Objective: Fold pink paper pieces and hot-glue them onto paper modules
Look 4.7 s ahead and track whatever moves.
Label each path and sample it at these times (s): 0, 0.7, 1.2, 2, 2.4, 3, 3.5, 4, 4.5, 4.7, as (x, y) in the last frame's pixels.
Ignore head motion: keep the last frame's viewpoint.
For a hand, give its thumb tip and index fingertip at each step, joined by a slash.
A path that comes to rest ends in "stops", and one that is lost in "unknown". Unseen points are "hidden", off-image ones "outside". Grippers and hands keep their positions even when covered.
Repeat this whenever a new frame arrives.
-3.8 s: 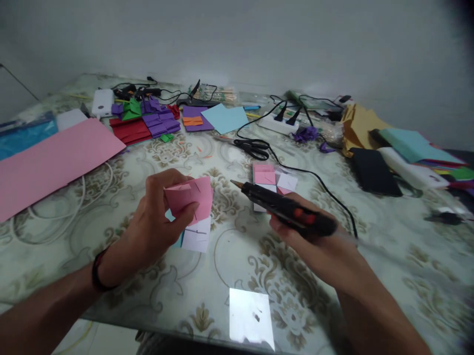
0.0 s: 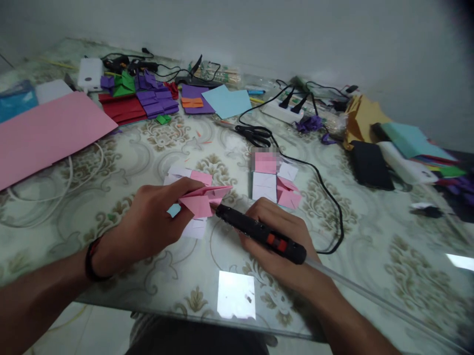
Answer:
folded pink paper piece: (203, 198) (204, 197) (200, 192) (196, 186) (196, 185) (201, 190) (213, 213) (215, 219) (213, 224) (216, 228)
black hot glue gun: (259, 233) (261, 232) (265, 231) (265, 234) (262, 231) (239, 212) (235, 204) stops
left hand: (185, 200)/(203, 191) (184, 200)/(203, 189) (188, 194)/(201, 184) (186, 194)/(195, 183) (186, 193)/(195, 185) (196, 195)/(196, 194) (207, 214)/(204, 220) (208, 225)/(202, 238) (214, 226)/(191, 237) (213, 231)/(196, 241)
right hand: (244, 229)/(253, 240) (244, 230)/(255, 241) (248, 227)/(259, 240) (245, 228)/(256, 241) (245, 228)/(254, 239) (250, 220)/(239, 205) (222, 234)/(232, 232) (224, 228)/(235, 237) (218, 232)/(239, 241) (222, 229)/(235, 239)

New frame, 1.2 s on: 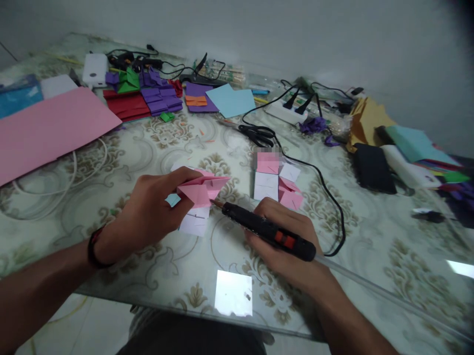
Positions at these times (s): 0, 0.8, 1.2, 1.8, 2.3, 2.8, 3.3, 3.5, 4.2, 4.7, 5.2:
folded pink paper piece: (203, 189) (199, 183) (200, 182) (204, 188) (215, 211) (217, 216) (214, 221) (218, 225) (216, 231) (218, 230) (200, 194)
black hot glue gun: (267, 230) (267, 232) (264, 229) (240, 211) (237, 203) (237, 203) (237, 203) (237, 203) (237, 203) (237, 203) (238, 211)
left hand: (191, 191)/(204, 182) (189, 191)/(198, 181) (189, 189)/(198, 182) (199, 192)/(199, 191) (209, 211)/(206, 217) (210, 222)/(204, 235) (216, 224)/(192, 233) (215, 228)/(197, 238) (217, 223)/(196, 239) (220, 225)/(204, 241) (200, 196)/(194, 203)
right hand: (249, 226)/(261, 238) (247, 226)/(257, 239) (247, 226)/(255, 237) (251, 219)/(240, 204) (224, 231)/(233, 230) (226, 225)/(236, 235) (220, 229)/(241, 239) (224, 226)/(237, 236) (227, 223)/(237, 239) (222, 230)/(232, 246) (255, 218)/(244, 198)

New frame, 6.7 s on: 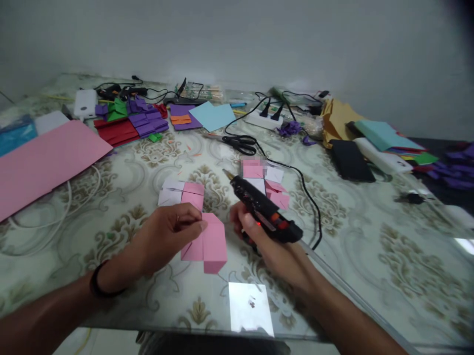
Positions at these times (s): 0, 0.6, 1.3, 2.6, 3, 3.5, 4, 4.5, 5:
folded pink paper piece: (205, 240) (202, 230) (202, 235) (196, 226) (195, 222) (197, 224) (198, 227) stops
black hot glue gun: (262, 209) (265, 234) (256, 235) (261, 231) (261, 230) (254, 234) (252, 237) (256, 236) (259, 234)
left hand: (205, 222)/(199, 233) (199, 213)/(196, 222) (200, 217)/(200, 222) (193, 211)/(190, 219) (191, 206)/(187, 214) (190, 207)/(190, 217) (189, 209)/(190, 222) stops
right hand: (237, 213)/(238, 223) (237, 230)/(250, 243) (232, 233)/(252, 248) (238, 229)/(255, 242) (238, 227)/(257, 241) (230, 232)/(241, 243) (230, 232)/(243, 246) (234, 231)/(249, 245) (237, 229)/(253, 244)

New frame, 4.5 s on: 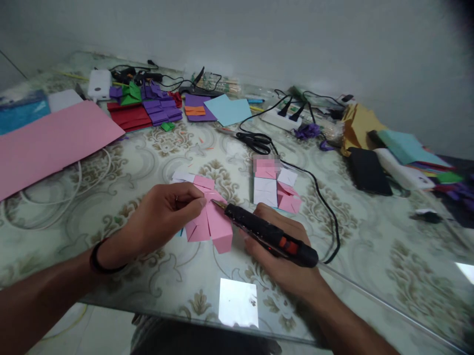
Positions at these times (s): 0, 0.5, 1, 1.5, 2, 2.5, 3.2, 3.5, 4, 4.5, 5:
folded pink paper piece: (210, 221) (209, 221) (205, 213) (205, 211) (203, 212) (208, 219) (219, 230) (218, 233) (220, 240) (222, 242) (224, 246)
black hot glue gun: (270, 235) (273, 233) (276, 231) (274, 229) (265, 216) (240, 207) stops
left hand: (202, 202)/(203, 213) (201, 203)/(201, 213) (197, 194)/(197, 205) (199, 191)/(197, 202) (199, 195)/(198, 203) (205, 200)/(202, 210) unknown
right hand: (245, 228)/(261, 244) (247, 226)/(265, 243) (249, 223)/(272, 242) (248, 223)/(266, 239) (243, 215)/(256, 224) (246, 214)/(239, 202) (232, 224)/(230, 220) (228, 227)/(228, 221) (224, 230)/(236, 241) (227, 228)/(242, 244) (227, 226)/(235, 240)

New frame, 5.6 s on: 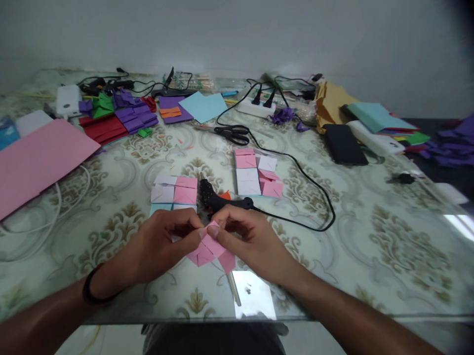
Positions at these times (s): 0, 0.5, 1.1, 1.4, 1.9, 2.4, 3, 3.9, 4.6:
folded pink paper piece: (210, 247) (211, 246) (215, 245) (216, 245) (218, 238) (218, 234) (221, 236) (216, 236) (217, 239)
left hand: (209, 231)/(202, 245) (207, 229)/(205, 238) (207, 231)/(201, 242) (205, 230)/(201, 242) (201, 224)/(201, 232) (201, 224)/(197, 235) (210, 235)/(200, 246) (204, 230)/(195, 244) (202, 226)/(194, 242)
right hand: (204, 226)/(213, 235) (206, 232)/(215, 240) (205, 234)/(212, 242) (206, 233)/(212, 242) (208, 229)/(217, 239) (205, 233)/(223, 244) (208, 232)/(218, 239) stops

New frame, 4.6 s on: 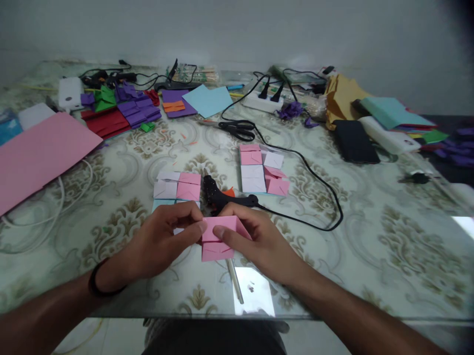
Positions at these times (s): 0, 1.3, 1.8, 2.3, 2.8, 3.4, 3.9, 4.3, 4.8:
folded pink paper piece: (221, 237) (198, 209) (179, 191) (170, 185) (176, 189) stops
black hot glue gun: (220, 198) (220, 198) (220, 201) (271, 181) (254, 225) (249, 227) (249, 227) (250, 226) (254, 222)
left hand: (206, 223)/(198, 239) (196, 214)/(194, 218) (184, 195)/(182, 196) (173, 184)/(177, 199) (178, 191)/(180, 211) (180, 193)/(181, 215) (180, 193)/(181, 212) stops
right hand: (208, 229)/(221, 236) (232, 202)/(223, 206) (233, 209)/(221, 194) (253, 191)/(254, 198) (229, 225)/(241, 236) (228, 227)/(241, 238) (227, 226)/(247, 238) (230, 226)/(248, 238) (233, 221)/(252, 233)

